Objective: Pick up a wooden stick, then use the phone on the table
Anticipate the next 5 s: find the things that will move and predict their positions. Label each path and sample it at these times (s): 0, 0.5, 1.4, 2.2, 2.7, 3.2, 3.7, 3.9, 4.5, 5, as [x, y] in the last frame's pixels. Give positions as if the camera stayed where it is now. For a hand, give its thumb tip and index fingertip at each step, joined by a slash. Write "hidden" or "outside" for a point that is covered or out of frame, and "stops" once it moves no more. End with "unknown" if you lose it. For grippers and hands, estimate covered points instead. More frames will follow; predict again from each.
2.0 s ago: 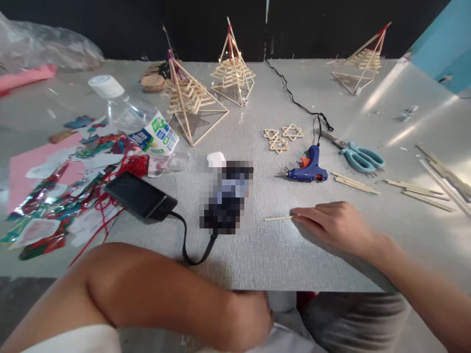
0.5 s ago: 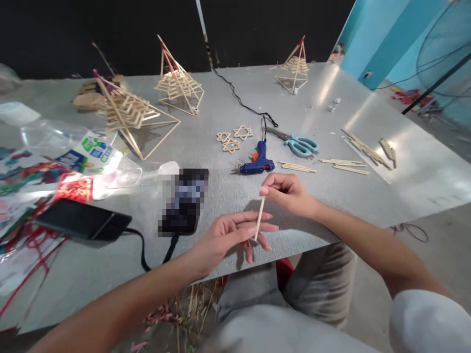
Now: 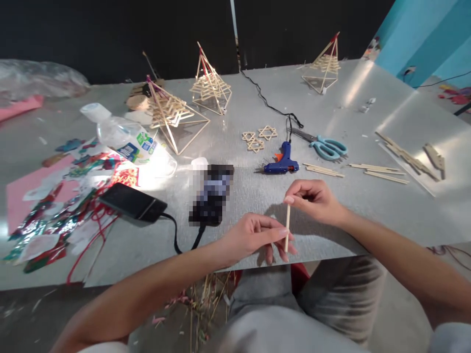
short thin wooden stick: [288, 227] [283, 216] [281, 212] [285, 214] [281, 209] [283, 211] [275, 214] [275, 211] [282, 209] [280, 211]
left hand: [294, 232]/[292, 244] [290, 221]/[286, 228] [283, 221]/[289, 220] [284, 224]/[290, 224] [279, 217]/[280, 229] [282, 225]/[290, 225] [270, 198]/[273, 230] [273, 202]/[274, 230] [286, 218]/[287, 236] [288, 221]/[293, 219]
right hand: [283, 200]/[288, 206] [289, 192]/[290, 197] [290, 189]/[287, 195] [292, 193]/[286, 198] [291, 196]/[286, 202] [292, 193]/[288, 199] [288, 198]/[284, 202] [288, 195]/[285, 200] [301, 182]/[296, 189] [288, 196]/[285, 195]

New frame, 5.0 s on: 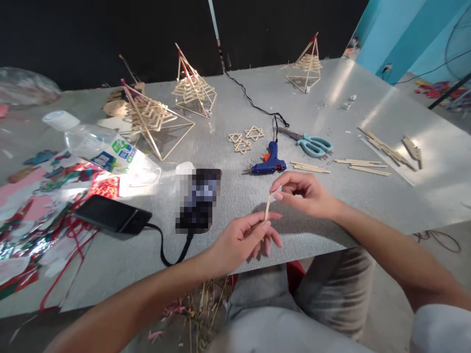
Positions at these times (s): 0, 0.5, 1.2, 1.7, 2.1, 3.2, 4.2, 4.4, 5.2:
short thin wooden stick: [267, 212] [285, 231] [291, 249] [298, 267] [293, 286] [281, 272] [287, 255] [285, 262] [273, 270]
left hand: [275, 222]/[282, 218] [294, 257]/[290, 255] [291, 268]/[275, 284] [289, 276]/[289, 279] [295, 294]/[257, 293] [290, 281]/[258, 280] [286, 264]/[301, 261] [287, 270]/[296, 271] [288, 279]/[264, 282]
right hand: [273, 196]/[271, 194] [245, 224]/[231, 209] [219, 222]/[202, 218] [221, 227]/[203, 223] [221, 226]/[204, 221] [221, 224]/[203, 219] stops

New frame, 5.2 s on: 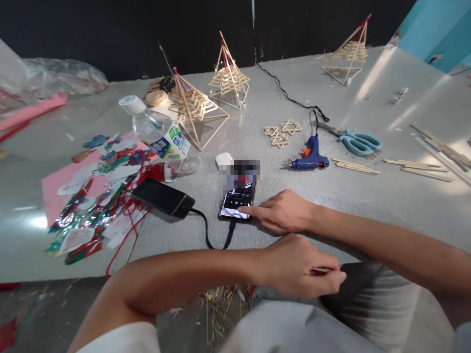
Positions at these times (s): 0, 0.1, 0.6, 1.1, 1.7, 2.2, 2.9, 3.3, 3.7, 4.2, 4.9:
left hand: [344, 282]/[315, 282] [347, 287]/[313, 281] [353, 289]/[314, 283] [346, 279]/[344, 285] [346, 295]/[341, 292] [346, 296]/[338, 294] [352, 300]/[336, 299] [348, 298]/[335, 297] [338, 288]/[345, 289] [339, 297]/[328, 296] [346, 306]/[336, 298]
right hand: [259, 217]/[241, 208] [260, 213]/[244, 202] [256, 211]/[241, 197] [262, 219]/[246, 212] [260, 214]/[246, 206] [263, 197]/[255, 184] [261, 186]/[255, 170] [263, 195]/[251, 184] [260, 205]/[247, 197] [257, 227]/[239, 221] [257, 227]/[238, 220]

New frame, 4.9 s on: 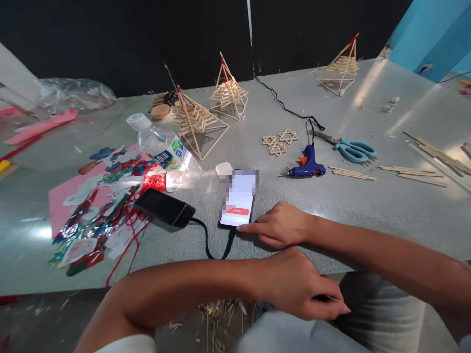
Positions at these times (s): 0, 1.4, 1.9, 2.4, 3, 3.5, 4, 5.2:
left hand: [348, 317]/[337, 308] [342, 311]/[345, 306] [348, 318]/[338, 308] [337, 306]/[344, 302] [335, 307]/[335, 308] [345, 313]/[336, 305] [342, 312]/[334, 308] [337, 303]/[341, 304]
right hand: [256, 235]/[237, 229] [256, 236]/[235, 228] [255, 233]/[239, 225] [256, 234]/[237, 227] [255, 235]/[238, 228] [257, 225]/[242, 215] [254, 220]/[239, 208] [261, 214]/[251, 209]

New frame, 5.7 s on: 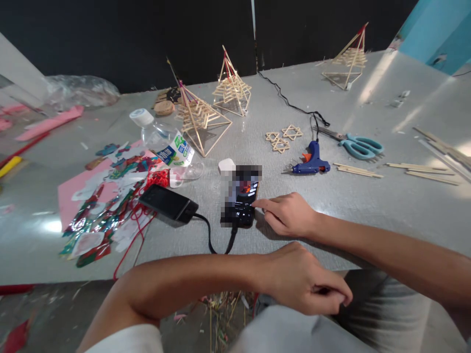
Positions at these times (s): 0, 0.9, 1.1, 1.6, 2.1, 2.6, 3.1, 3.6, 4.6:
left hand: [338, 299]/[345, 303] [340, 299]/[345, 302] [348, 304]/[348, 301] [351, 314]/[338, 309] [354, 308]/[340, 303] [347, 301]/[353, 296] [352, 306]/[348, 301] [353, 302]/[352, 297] [345, 279]/[355, 284]
right hand: [264, 211]/[253, 205] [263, 217]/[251, 212] [263, 217]/[250, 210] [263, 224]/[247, 221] [266, 213]/[256, 213] [261, 209]/[249, 199] [261, 213]/[247, 204] [254, 206]/[243, 189] [257, 199]/[242, 187]

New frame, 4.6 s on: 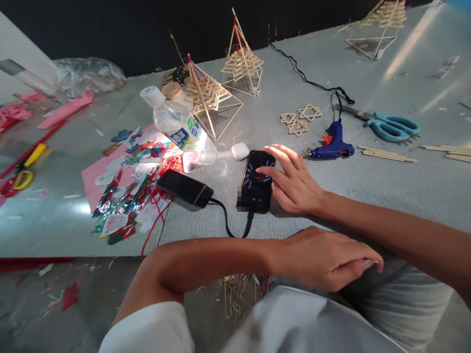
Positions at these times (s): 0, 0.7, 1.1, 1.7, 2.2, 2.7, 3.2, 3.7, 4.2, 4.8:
left hand: [370, 266]/[380, 272] [370, 268]/[377, 272] [379, 273]/[380, 268] [377, 267]/[380, 260] [377, 266]/[380, 262] [376, 265]/[380, 263] [376, 264]/[377, 262] [377, 265]/[379, 263] [384, 270]/[378, 266] [386, 272]/[381, 267]
right hand: [274, 185]/[258, 171] [273, 189]/[257, 178] [273, 186]/[258, 177] [271, 187]/[258, 182] [275, 184]/[258, 176] [273, 193]/[256, 187] [274, 186]/[259, 178] [278, 181]/[261, 162] [276, 184]/[259, 175] [263, 179]/[253, 161]

